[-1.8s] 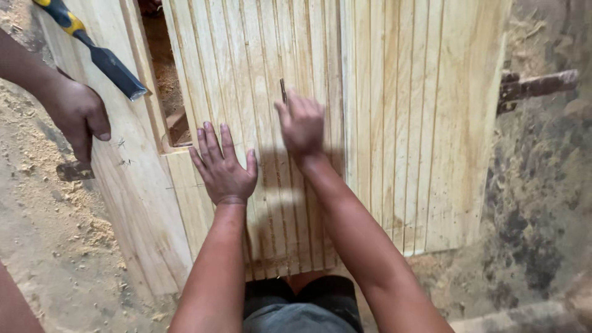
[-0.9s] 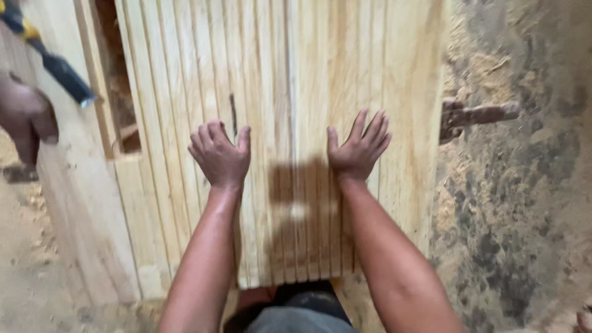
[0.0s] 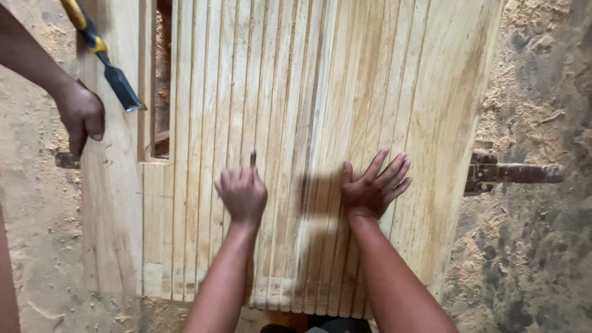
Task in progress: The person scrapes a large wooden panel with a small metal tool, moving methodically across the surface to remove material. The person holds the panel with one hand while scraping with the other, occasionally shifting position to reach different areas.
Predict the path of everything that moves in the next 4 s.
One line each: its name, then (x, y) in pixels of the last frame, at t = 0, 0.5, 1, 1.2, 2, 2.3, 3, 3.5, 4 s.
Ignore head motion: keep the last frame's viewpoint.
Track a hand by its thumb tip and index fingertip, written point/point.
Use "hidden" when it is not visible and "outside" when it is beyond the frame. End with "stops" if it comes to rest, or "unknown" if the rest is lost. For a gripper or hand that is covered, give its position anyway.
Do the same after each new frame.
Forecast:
small thin metal scraping tool: (253, 162) (255, 147) (263, 60) (264, 76) (261, 82) (266, 36) (259, 126) (254, 187) (277, 202)
left hand: (254, 169)/(253, 175) (258, 152)/(258, 156) (264, 64)/(260, 68) (263, 79)/(264, 87) (260, 85)/(263, 96) (261, 41)/(266, 55) (260, 89)/(265, 96) (255, 191)/(254, 193) (278, 203)/(276, 209)

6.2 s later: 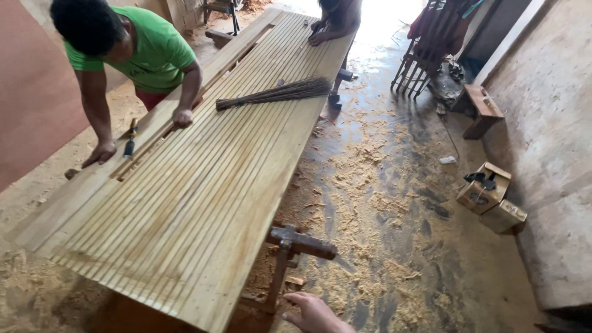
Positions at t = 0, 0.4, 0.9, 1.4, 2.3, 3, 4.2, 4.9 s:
small thin metal scraping tool: hidden (348, 266) (402, 221) (388, 163) (287, 131) (302, 117) (285, 121) (287, 122)
left hand: (252, 326)/(250, 323) (354, 271)/(350, 270) (434, 222)/(427, 220) (387, 149)/(386, 150) (289, 173)/(286, 180) (317, 141)/(313, 148) (280, 146)/(281, 155) (281, 148)/(282, 156)
right hand: (285, 317)/(284, 300) (355, 278)/(348, 264) (404, 223)/(400, 213) (385, 165)/(382, 163) (285, 128)/(287, 135) (292, 118)/(298, 120) (284, 122)/(284, 121) (285, 126)/(286, 123)

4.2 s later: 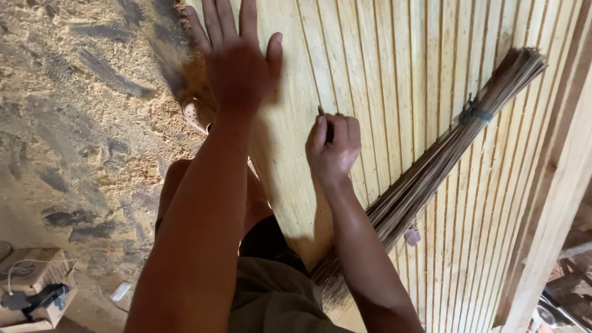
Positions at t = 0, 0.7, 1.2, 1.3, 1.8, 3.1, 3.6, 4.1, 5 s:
small thin metal scraping tool: (325, 120) (319, 128) (318, 108) (315, 83) (313, 83) (307, 58) (308, 54) (311, 74) (324, 115)
right hand: (323, 117)/(325, 119) (317, 116)/(319, 123) (317, 106)/(320, 110) (316, 91)/(319, 97) (314, 93)/(317, 99) (308, 64)/(311, 75) (310, 63)/(313, 73) (310, 68)/(314, 75) (322, 109)/(326, 115)

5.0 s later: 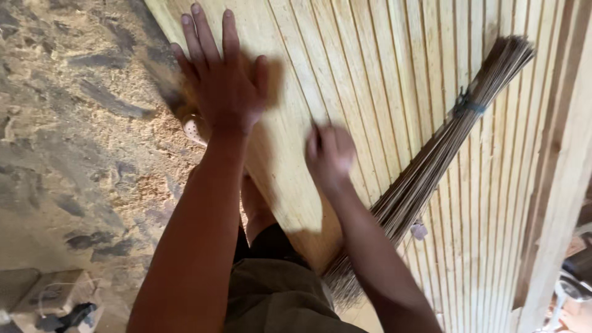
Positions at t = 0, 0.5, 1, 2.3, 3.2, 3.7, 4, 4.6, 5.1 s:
small thin metal scraping tool: (316, 133) (326, 156) (342, 159) (331, 121) (313, 80) (295, 33) (305, 63) (292, 20) (350, 178)
right hand: (314, 128)/(318, 134) (325, 150)/(329, 157) (337, 148)/(339, 153) (330, 117)/(332, 124) (311, 73)/(312, 85) (296, 37)/(298, 45) (303, 62)/(304, 72) (292, 31)/(292, 37) (350, 167)/(349, 173)

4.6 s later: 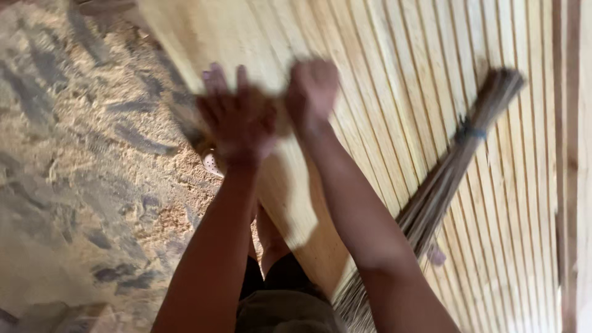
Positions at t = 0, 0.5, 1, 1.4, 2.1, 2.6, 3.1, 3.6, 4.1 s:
small thin metal scraping tool: (296, 67) (357, 203) (355, 204) (350, 192) (334, 147) (334, 153) (336, 156) (339, 159) (337, 132)
right hand: (297, 75)/(297, 80) (357, 192)/(357, 197) (354, 192)/(353, 198) (349, 182)/(351, 184) (338, 153)/(339, 161) (334, 148)/(337, 156) (335, 149)/(338, 159) (338, 153)/(340, 157) (334, 136)/(350, 131)

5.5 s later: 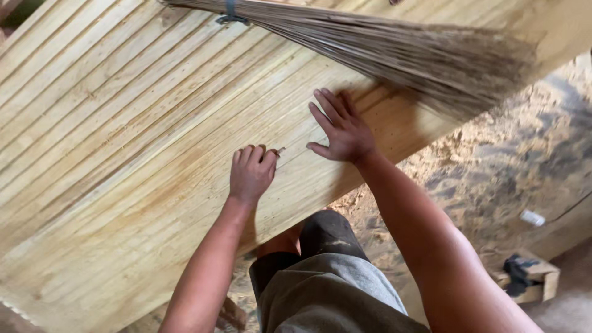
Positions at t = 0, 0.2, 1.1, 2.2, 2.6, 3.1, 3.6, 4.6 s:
small thin metal scraping tool: (278, 152) (259, 166) (277, 156) (260, 168) (234, 182) (201, 199) (209, 188) (309, 119)
left hand: (276, 159)/(271, 157) (259, 170)/(254, 172) (273, 161)/(268, 164) (258, 172)/(254, 172) (294, 147)/(292, 145) (200, 203)/(191, 204) (208, 192)/(199, 194) (306, 125)/(301, 125)
right hand: (310, 145)/(313, 104) (306, 150)/(318, 107) (306, 148)/(328, 119) (307, 146)/(329, 119) (309, 144)/(330, 117) (305, 147)/(328, 118) (306, 144)/(331, 118) (311, 145)/(333, 118)

